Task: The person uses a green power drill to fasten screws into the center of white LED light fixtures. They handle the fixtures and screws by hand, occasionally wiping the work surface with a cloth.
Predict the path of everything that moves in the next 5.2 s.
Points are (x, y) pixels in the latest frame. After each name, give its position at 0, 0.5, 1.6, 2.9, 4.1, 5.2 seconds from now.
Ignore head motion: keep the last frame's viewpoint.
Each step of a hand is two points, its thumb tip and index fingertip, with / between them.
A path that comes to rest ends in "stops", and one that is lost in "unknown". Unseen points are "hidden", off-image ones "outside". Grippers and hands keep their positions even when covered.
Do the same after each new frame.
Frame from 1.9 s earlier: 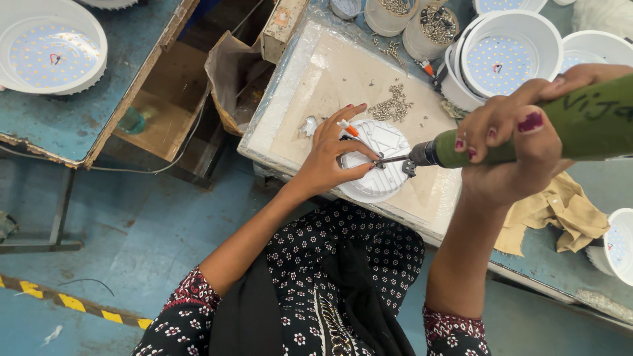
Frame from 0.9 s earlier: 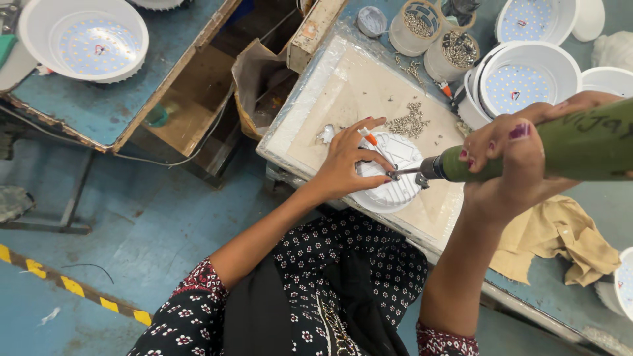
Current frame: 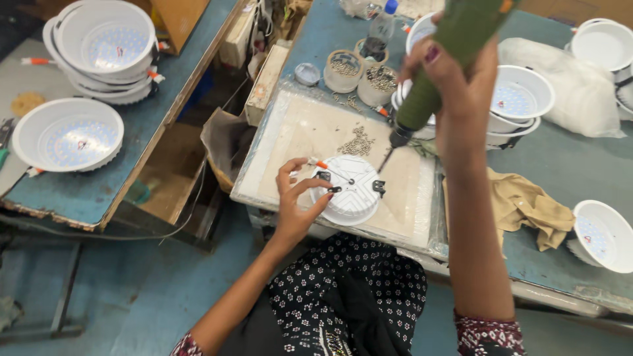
green power drill: (457, 40) hidden (375, 47) stops
white round LED light fixture: (347, 189) (347, 189) (347, 189) (331, 184) (331, 187) (334, 192)
small black cable clamp: (334, 190) (361, 199) (325, 193) (331, 173) stops
left hand: (331, 199)/(328, 187) (356, 203)/(358, 192) (322, 196)/(321, 189) (325, 178)/(326, 172) stops
right hand: (426, 57)/(447, 30) (368, 204)/(368, 196) (358, 192)/(360, 174) (349, 202)/(347, 189) (350, 183)/(349, 177) (348, 185)/(348, 178)

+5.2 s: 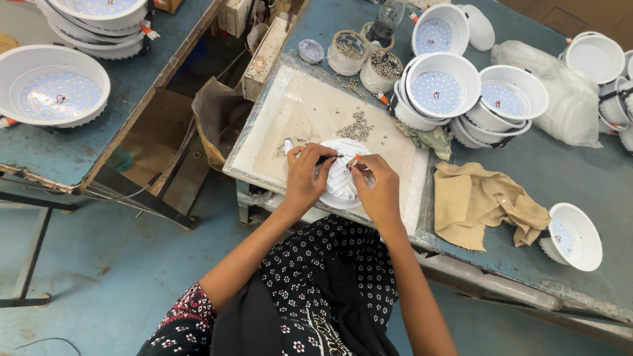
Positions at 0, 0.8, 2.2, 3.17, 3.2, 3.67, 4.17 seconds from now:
green power drill: (403, 24) (403, 24) (403, 24) (403, 24) (403, 24) (403, 24) outside
small black cable clamp: (338, 156) (358, 179) (351, 170) (353, 172) stops
left hand: (332, 161)/(333, 155) (352, 182)/(354, 177) (346, 176)/(347, 168) (348, 178)/(350, 171) stops
right hand: (353, 169)/(354, 161) (365, 198)/(358, 188) (363, 176)/(356, 168) (363, 178)/(359, 175) (363, 178)/(359, 176) (347, 144)/(351, 128) outside

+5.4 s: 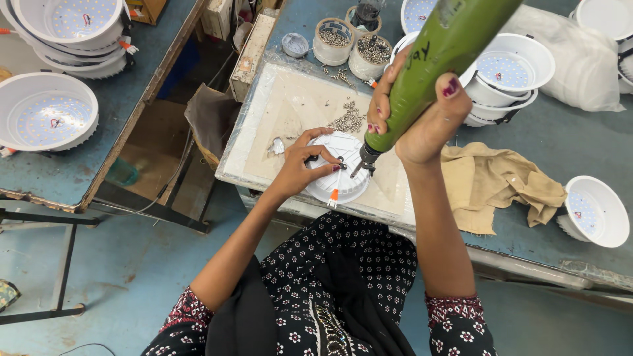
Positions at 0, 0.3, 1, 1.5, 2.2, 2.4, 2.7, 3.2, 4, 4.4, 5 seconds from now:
green power drill: (445, 44) (437, 48) (455, 65) (451, 67) (453, 68) (450, 68) (442, 67) (446, 61) (437, 71) (408, 67) (468, 86)
left hand: (334, 171)/(336, 163) (335, 171)/(336, 164) (335, 171)/(334, 163) (335, 170)/(334, 162) (335, 171)/(335, 164) (335, 172)/(334, 164) (336, 171)/(335, 164) (336, 172)/(336, 164) (321, 150)/(333, 134) (322, 146)/(329, 131) (320, 149)/(325, 135)
right hand: (453, 77)/(395, 79) (444, 80)/(391, 83) (470, 80)/(410, 76) (464, 78)/(407, 77) (467, 82)/(409, 74) (465, 84)/(405, 77) (459, 78)/(397, 79) (461, 75)/(399, 72) (451, 85)/(387, 81) (426, 86)/(370, 78) (491, 112)/(421, 110)

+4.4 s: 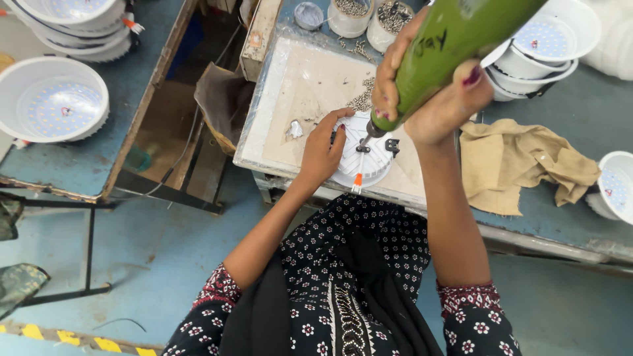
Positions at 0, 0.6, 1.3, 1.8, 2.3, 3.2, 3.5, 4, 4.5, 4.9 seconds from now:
green power drill: (450, 42) (536, 63) (477, 58) (467, 45) (471, 37) (503, 66) (505, 66) (499, 71) (489, 72) (491, 76)
left hand: (341, 129)/(348, 113) (339, 133)/(344, 118) (341, 141)/(346, 124) (345, 140)/(350, 124) (346, 136)/(351, 121) (348, 137)/(350, 118) stops
right hand: (488, 68)/(407, 56) (564, 96)/(467, 93) (488, 97)/(432, 89) (483, 84)/(424, 79) (487, 84)/(425, 73) (562, 92)/(467, 76) (566, 93)/(470, 77) (551, 89)/(471, 76) (538, 93)/(469, 75) (543, 113)/(475, 85)

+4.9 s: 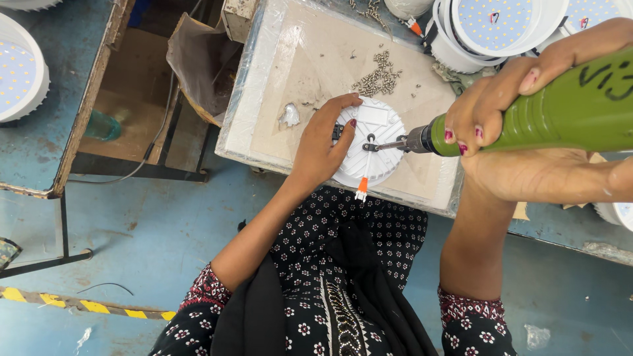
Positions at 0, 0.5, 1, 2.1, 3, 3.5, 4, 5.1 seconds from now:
green power drill: (584, 104) (569, 65) (578, 33) outside outside stops
white round LED light fixture: (369, 142) (368, 145) (366, 150) (358, 140) (509, 198) outside outside outside
tan cloth: (521, 211) (521, 211) (521, 211) (521, 211) (521, 211) (521, 211) (521, 211) outside
left hand: (351, 124)/(355, 101) (349, 123)/(355, 100) (349, 124)/(354, 102) (352, 178)/(366, 166) (457, 103)/(460, 102) (355, 132)/(356, 129) (363, 143)/(363, 140) (465, 98)/(507, 92)
right hand: outside/(532, 92) (500, 71)/(522, 67) (516, 66)/(533, 64) outside (522, 163)/(533, 137) outside outside (568, 147)/(570, 134)

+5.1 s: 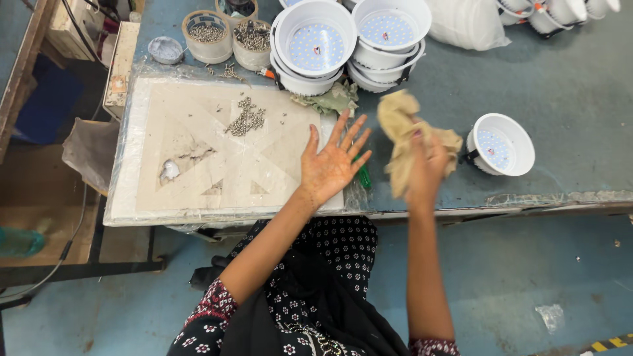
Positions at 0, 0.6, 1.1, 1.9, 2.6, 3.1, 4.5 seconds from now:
tan cloth: (410, 138) (409, 136) (419, 138) (427, 155) (445, 177) (455, 180) (466, 114)
left hand: (314, 127)/(347, 113) (391, 112)/(404, 104) (409, 104)/(394, 92) (414, 93)/(412, 86) (443, 71)/(439, 98) (431, 75)/(457, 91) (231, 290)/(252, 289)
right hand: (413, 136)/(414, 127) (385, 144)/(374, 138) (396, 124)/(392, 110) (396, 135)/(397, 116) (427, 102)/(443, 71) (451, 114)/(442, 99) (386, 315)/(378, 320)

